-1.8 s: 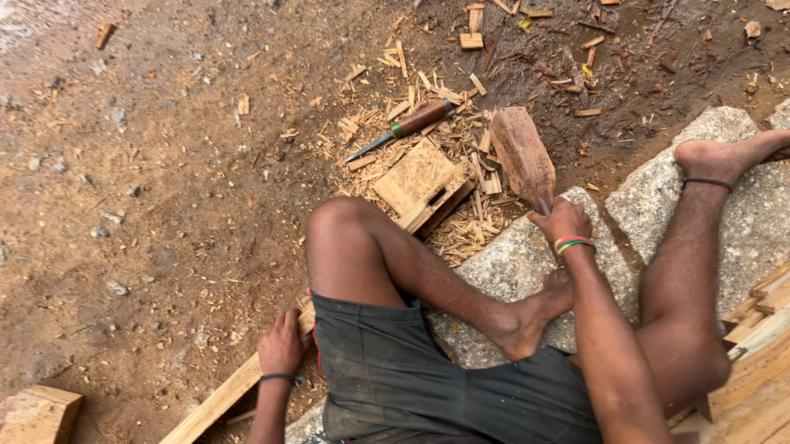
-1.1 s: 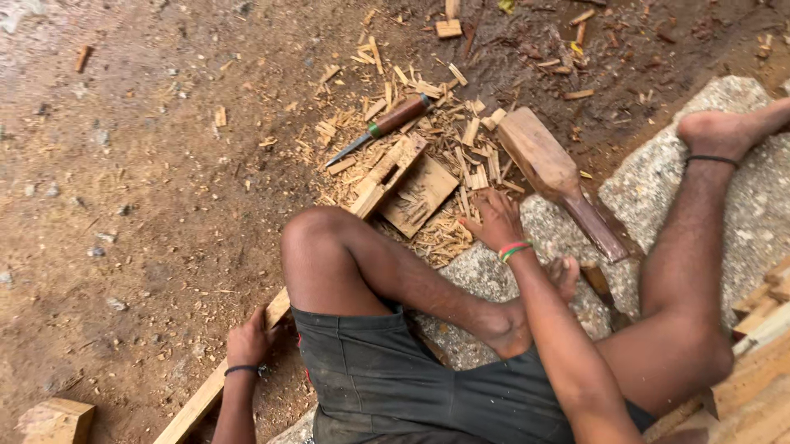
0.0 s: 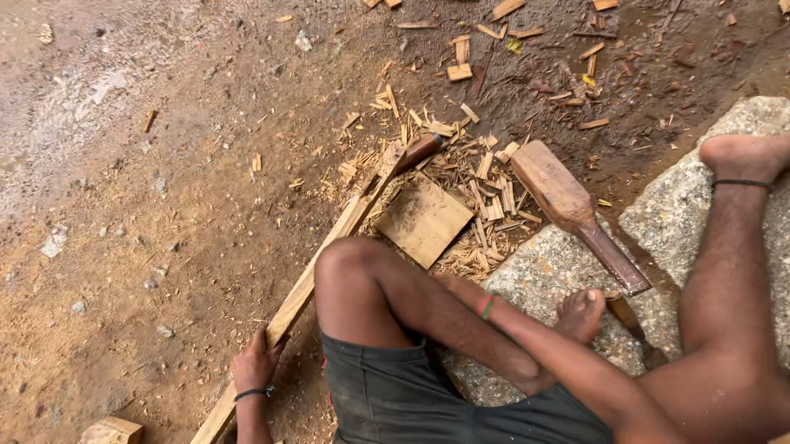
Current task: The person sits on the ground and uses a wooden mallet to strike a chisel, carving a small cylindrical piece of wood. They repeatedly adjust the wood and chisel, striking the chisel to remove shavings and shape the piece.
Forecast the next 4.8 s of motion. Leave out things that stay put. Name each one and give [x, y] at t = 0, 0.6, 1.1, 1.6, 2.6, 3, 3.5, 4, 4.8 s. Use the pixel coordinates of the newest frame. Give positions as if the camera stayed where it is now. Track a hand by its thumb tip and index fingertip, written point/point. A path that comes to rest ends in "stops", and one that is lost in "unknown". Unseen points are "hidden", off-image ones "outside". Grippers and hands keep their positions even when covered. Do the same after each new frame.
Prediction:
wooden mallet: [571, 210] [571, 210] [571, 210] [561, 222] [553, 200] [581, 201] [587, 209] [538, 203] [538, 203]
long wooden plank with mortised end: [289, 313] [287, 323] [248, 416] [233, 416] [228, 418] [262, 362] stops
long chisel with red-brown handle and green band: [417, 152] [417, 152] [417, 152] [417, 152] [417, 152] [417, 152] [416, 116] [388, 87] [342, 159]
short wide chisel with tan handle: [634, 331] [634, 331] [634, 331] [634, 331] [634, 331] [634, 331] [634, 331] [634, 331] [574, 264]
left hand: [285, 338]/[265, 325] [288, 343]/[273, 327] [307, 382]/[292, 361] [301, 381]/[286, 358] [287, 364]/[278, 347] [255, 290]/[246, 283] [427, 137]/[413, 106] [381, 115]/[371, 101] [371, 165]/[360, 160]
right hand: [429, 301]/[428, 279] [511, 214]/[511, 214] [513, 215]/[516, 214] [555, 262]/[583, 221] [554, 268]/[572, 251] [573, 262]/[578, 273] [576, 278]/[582, 283] [633, 285]/[635, 289] [578, 250]/[598, 246]

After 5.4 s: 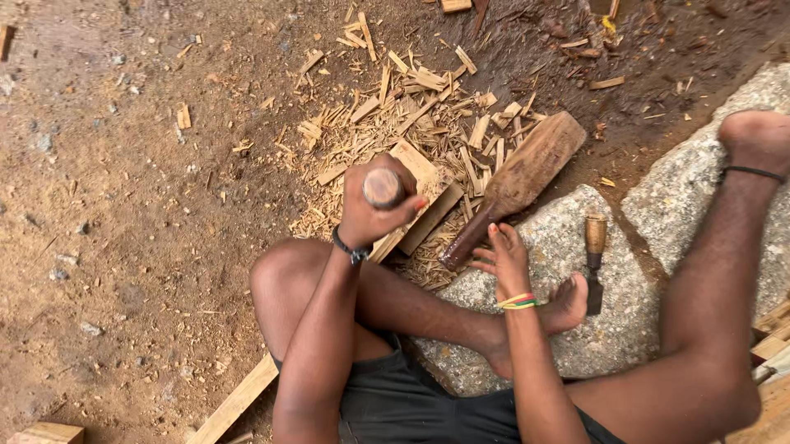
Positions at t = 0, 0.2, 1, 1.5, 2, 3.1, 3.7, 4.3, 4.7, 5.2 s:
wooden mallet: [518, 183] [515, 185] [560, 211] [697, 233] outside outside [787, 359] outside outside [575, 217]
long chisel with red-brown handle and green band: [383, 190] [403, 200] [394, 193] [419, 195] [416, 192] [426, 200] [420, 189] [434, 199] [436, 188] [447, 195]
left hand: [426, 196]/[406, 188] [438, 218]/[420, 202] [432, 207]/[415, 197] [454, 193]/[432, 185] [452, 197]/[433, 190] [460, 208]/[438, 201] [456, 201]/[433, 194] [467, 210]/[441, 199] [463, 200]/[450, 184] [469, 219]/[455, 201]
right hand: [491, 225]/[494, 222] [475, 213]/[476, 219] [513, 266]/[523, 258] [573, 287]/[590, 291] [676, 333]/[717, 324] outside outside outside [754, 312]/outside [559, 299]/[590, 273]

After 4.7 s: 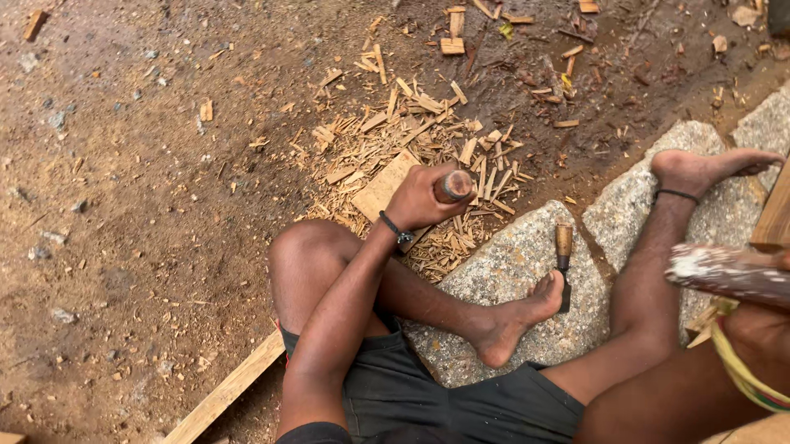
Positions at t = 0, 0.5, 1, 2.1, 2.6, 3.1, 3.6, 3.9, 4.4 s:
wooden mallet: [741, 276] [556, 227] [763, 308] [564, 212] [555, 210] [546, 208] [690, 254] outside outside
long chisel with red-brown handle and green band: [452, 187] [457, 197] [459, 204] [470, 189] [459, 192] [468, 193] [458, 190] stops
left hand: [473, 199]/[462, 187] [474, 219]/[461, 205] [470, 220]/[465, 205] [481, 213]/[468, 200] [477, 209]/[469, 197] [484, 211]/[473, 195] [475, 207]/[469, 189] [474, 208]/[461, 195] [473, 206]/[459, 193]
right hand: [692, 291]/[725, 288] [544, 294]/[568, 272] [754, 265]/outside [556, 274]/[588, 259] [673, 225]/[686, 230] [551, 276]/[591, 243] [623, 237]/[645, 234] [588, 237]/[612, 228] [621, 279]/[636, 269]

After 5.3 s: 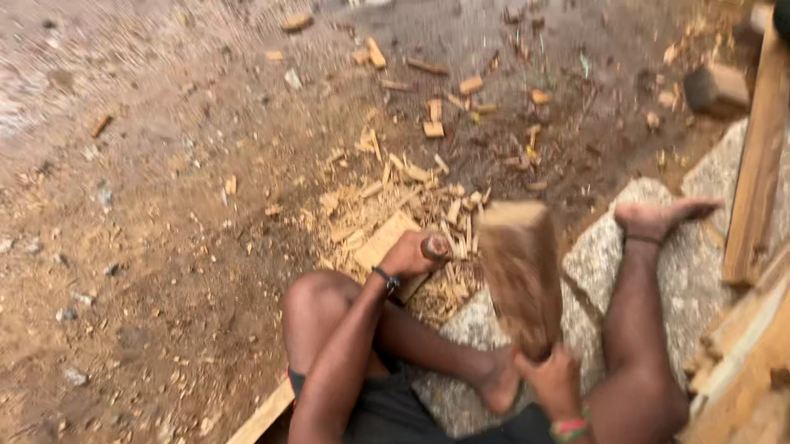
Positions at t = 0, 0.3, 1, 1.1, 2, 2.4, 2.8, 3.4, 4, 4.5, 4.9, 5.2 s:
wooden mallet: [525, 290] [545, 323] [543, 351] [543, 352] [516, 350] [526, 335] [629, 294] [523, 244] [622, 197] [597, 191] [487, 254] [608, 184]
long chisel with red-brown handle and green band: [434, 248] [447, 240] [443, 220] [431, 219] [385, 234] [388, 241] [401, 224] [415, 223] [427, 240] [423, 240] [422, 248] [420, 242]
left hand: [449, 265]/[445, 246] [454, 244]/[450, 236] [478, 216]/[470, 212] [466, 216]/[457, 210] [417, 243]/[402, 238] [418, 250]/[408, 243] [424, 235]/[413, 232] [436, 237]/[428, 226] [441, 255]/[431, 247] [441, 256]/[427, 248] [440, 254]/[433, 242] [438, 258]/[424, 250]
right hand: [520, 349]/[541, 332] [502, 372]/[511, 367] [496, 393]/[502, 394] [496, 396]/[502, 395] [479, 399]/[483, 398] [486, 384]/[492, 378] [552, 339]/[565, 330] [542, 324]/[580, 275] [550, 303]/[571, 308] [578, 302]/[605, 294] [517, 325]/[543, 296] [567, 295]/[591, 274]

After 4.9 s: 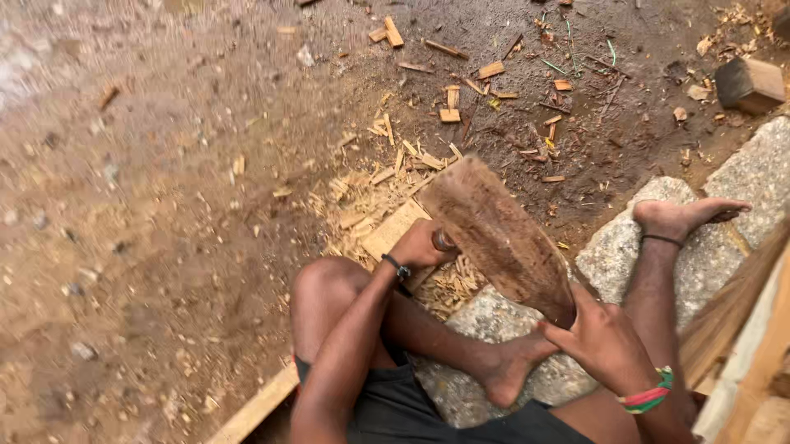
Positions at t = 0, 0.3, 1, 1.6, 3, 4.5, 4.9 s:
wooden mallet: [509, 247] [635, 179] [484, 289] [483, 291] [495, 306] stops
long chisel with red-brown handle and green band: [442, 241] [440, 234] [429, 225] [379, 253] [430, 219] [433, 219] [450, 222]
left hand: [460, 247]/[453, 234] [458, 250]/[443, 243] [449, 234]/[439, 229] [407, 245]/[394, 237] [451, 217]/[433, 197] [456, 228]/[442, 225] [472, 234]/[460, 225]
right hand: [538, 317]/[564, 288] [591, 289]/[615, 267] [479, 353]/[489, 334] [473, 344]/[476, 349] [490, 345]/[488, 352] stops

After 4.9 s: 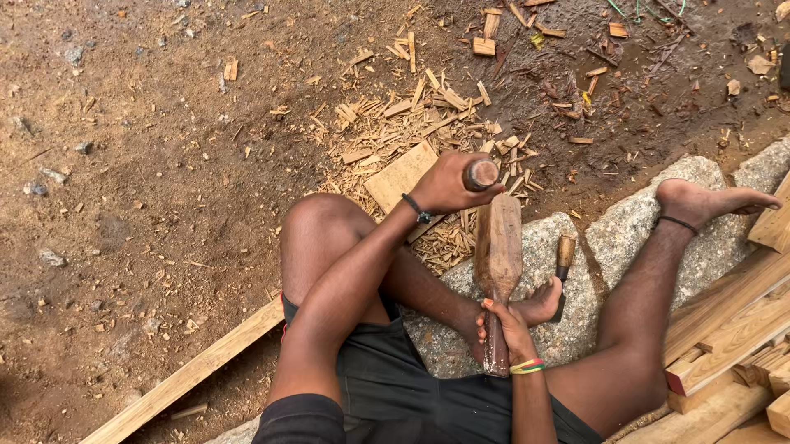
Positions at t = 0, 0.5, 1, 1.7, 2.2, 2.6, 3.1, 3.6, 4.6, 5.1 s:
long chisel with red-brown handle and green band: [479, 175] [489, 181] [495, 159] [484, 174] [498, 178] [496, 174] [495, 174] [498, 157] [495, 137] [513, 159]
left hand: [502, 192]/[489, 180] [508, 203]/[501, 185] [514, 185]/[505, 157] [502, 192]/[495, 176] [505, 195]/[505, 169] [507, 193]/[504, 167] [504, 195]/[503, 169] [512, 174]/[511, 147] [512, 156]/[507, 131] [521, 179]/[517, 144]

